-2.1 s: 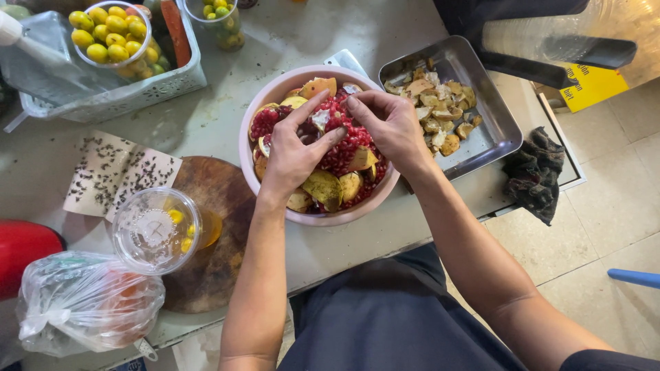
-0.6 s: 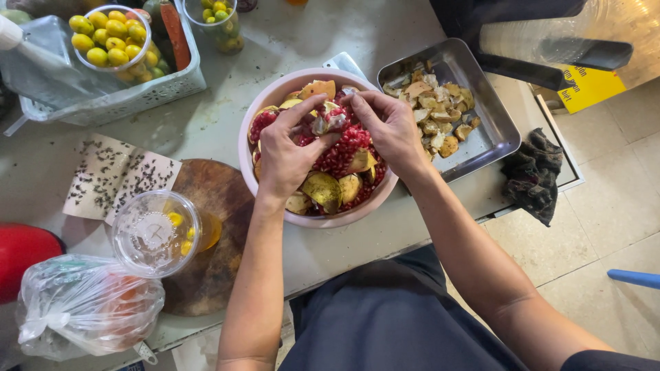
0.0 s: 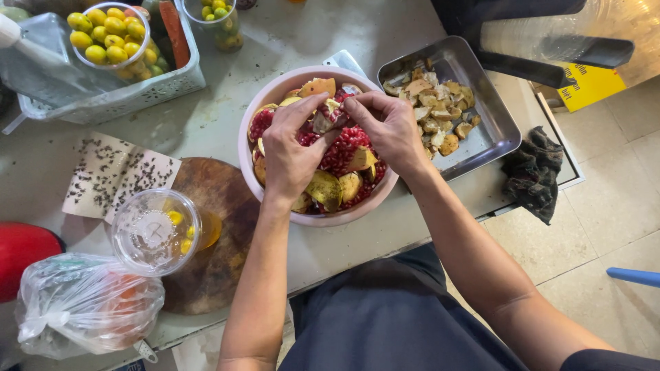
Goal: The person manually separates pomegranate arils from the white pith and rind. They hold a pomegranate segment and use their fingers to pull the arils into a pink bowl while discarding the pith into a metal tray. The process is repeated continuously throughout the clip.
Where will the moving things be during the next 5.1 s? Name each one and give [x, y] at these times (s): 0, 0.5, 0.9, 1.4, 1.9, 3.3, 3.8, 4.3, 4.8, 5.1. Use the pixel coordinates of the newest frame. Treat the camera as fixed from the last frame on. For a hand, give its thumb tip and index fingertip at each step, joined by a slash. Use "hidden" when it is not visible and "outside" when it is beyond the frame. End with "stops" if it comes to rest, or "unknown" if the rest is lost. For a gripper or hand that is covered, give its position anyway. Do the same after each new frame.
pomegranate segment: [329, 114] [313, 102] [325, 107] [322, 108] [322, 106] [326, 112] [324, 109] [321, 107] [325, 110] [323, 115]
left hand: [340, 132]/[326, 92] [319, 100]/[314, 87] [315, 101]/[318, 91] [318, 101]/[312, 97] [318, 100]/[311, 93] [313, 109]/[318, 95] [322, 113]/[318, 90] [315, 112]/[316, 87] [341, 129]/[329, 94] [329, 132]/[328, 98]
right hand: [348, 104]/[343, 106] [339, 120]/[334, 100] [349, 104]/[341, 96] [337, 117]/[338, 96] [341, 114]/[348, 102] [355, 103]/[348, 92] [346, 116]/[345, 106] [357, 103]/[351, 98] [343, 112]/[337, 105] [355, 107]/[340, 114]

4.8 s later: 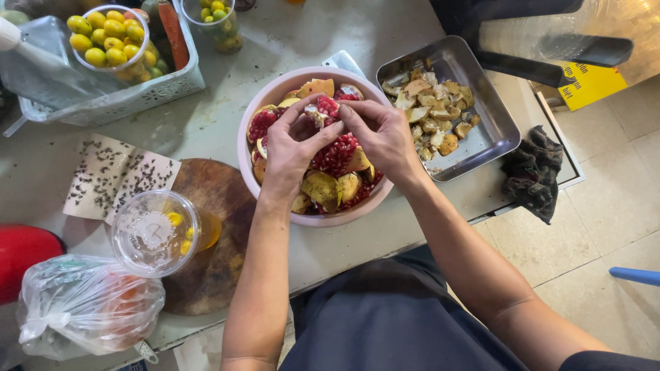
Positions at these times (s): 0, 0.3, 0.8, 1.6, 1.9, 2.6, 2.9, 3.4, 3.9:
pomegranate segment: [323, 110] [321, 115] [318, 130] [321, 127] [321, 126] [328, 123] [329, 120] [333, 119] [328, 115]
left hand: [338, 128]/[327, 94] [327, 132]/[325, 97] [336, 125]/[338, 114] [332, 126]/[332, 114] [331, 127]/[332, 114] [332, 129]/[333, 114] [330, 125]/[330, 113] [334, 128]/[332, 113] [328, 119]/[326, 110]
right hand: [341, 111]/[334, 105] [353, 107]/[338, 114] [357, 103]/[345, 119] [351, 108]/[338, 115] [355, 108]/[343, 111] [345, 117]/[340, 117] [357, 105]/[346, 102] [346, 110]/[339, 111] [346, 107]/[337, 101]

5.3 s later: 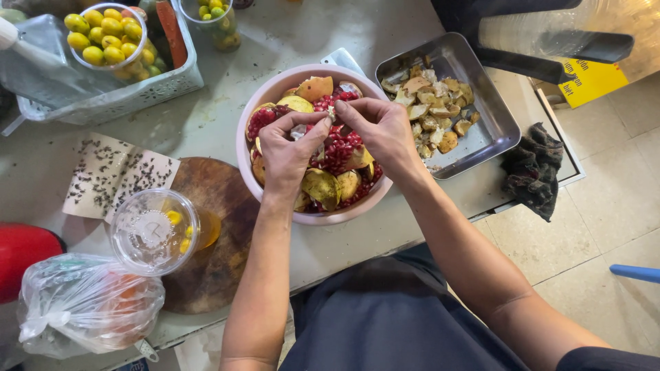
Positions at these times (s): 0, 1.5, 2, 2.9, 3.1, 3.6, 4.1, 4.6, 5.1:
pomegranate segment: hidden [338, 122] [333, 127] [329, 122] [326, 119] [324, 112] stops
left hand: [327, 122]/[326, 115] [321, 92]/[351, 93] [329, 112]/[335, 110] [322, 112]/[329, 104] [321, 110]/[321, 104] [329, 121]/[326, 102] [332, 124]/[329, 104] [333, 126]/[330, 102] [337, 127]/[326, 94]
right hand: [341, 107]/[335, 111] [412, 90]/[416, 75] [350, 115]/[347, 106] [353, 105]/[345, 100] [344, 116]/[338, 105] stops

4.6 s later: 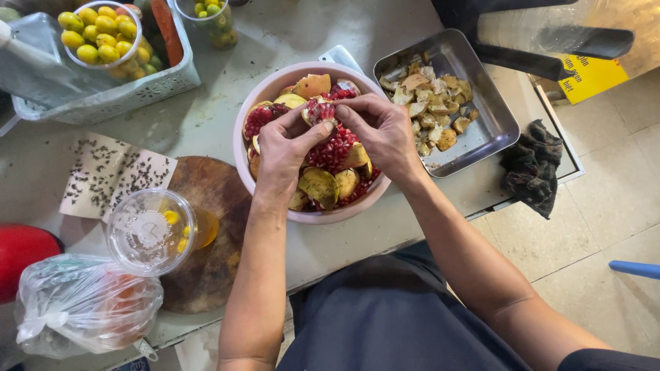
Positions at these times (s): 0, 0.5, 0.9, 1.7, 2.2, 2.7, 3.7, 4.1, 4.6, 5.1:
left hand: [330, 125]/[327, 101] [333, 127]/[322, 93] [337, 130]/[324, 89] [333, 125]/[318, 90] [330, 130]/[318, 90] [319, 122]/[314, 95] [328, 126]/[315, 89] [329, 129]/[318, 92] [326, 127]/[312, 89] [315, 111]/[308, 92]

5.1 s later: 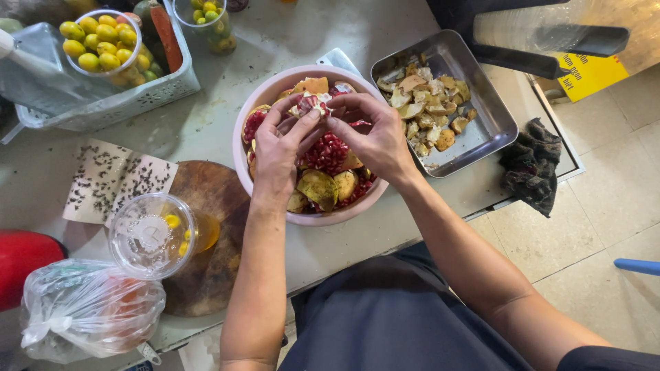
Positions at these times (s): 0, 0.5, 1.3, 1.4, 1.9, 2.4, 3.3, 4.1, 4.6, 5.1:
pomegranate segment: [312, 107] [316, 107] [321, 111] [323, 111] [310, 121] [322, 108] [323, 112] [318, 122] [324, 118] [323, 117]
left hand: [312, 112]/[305, 93] [314, 110]/[312, 97] [308, 111]/[309, 101] [310, 109]/[309, 98] [315, 122]/[312, 108] [323, 116]/[315, 100] [307, 111]/[315, 101] [311, 118]/[316, 103] [324, 125]/[324, 108] [320, 120]/[318, 104]
right hand: [332, 122]/[332, 106] [329, 121]/[330, 100] [352, 103]/[338, 98] [349, 102]/[335, 98] [344, 102]/[341, 90] [346, 104]/[338, 96] [337, 112]/[330, 92] [343, 108]/[332, 102] [341, 108]/[332, 111] [336, 112]/[333, 108]

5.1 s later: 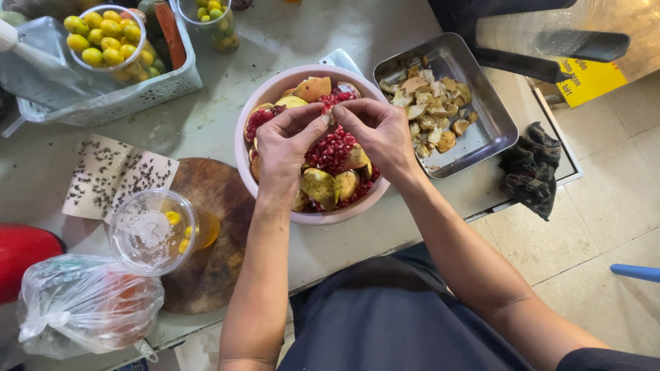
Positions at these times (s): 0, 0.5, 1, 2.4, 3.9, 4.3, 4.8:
pomegranate segment: [327, 117] [326, 120] [330, 116] [326, 109] [339, 110] [339, 111] [331, 110]
left hand: [324, 120]/[322, 105] [324, 119]/[323, 102] [331, 125]/[327, 105] [325, 121]/[321, 98] [335, 119]/[336, 106] [335, 121]/[337, 106] [324, 117]/[327, 105]
right hand: [339, 112]/[336, 109] [347, 103]/[339, 99] [343, 107]/[339, 103] [347, 106]/[338, 104] [351, 113]/[347, 100] [350, 109]/[343, 101] [342, 111]/[337, 102]

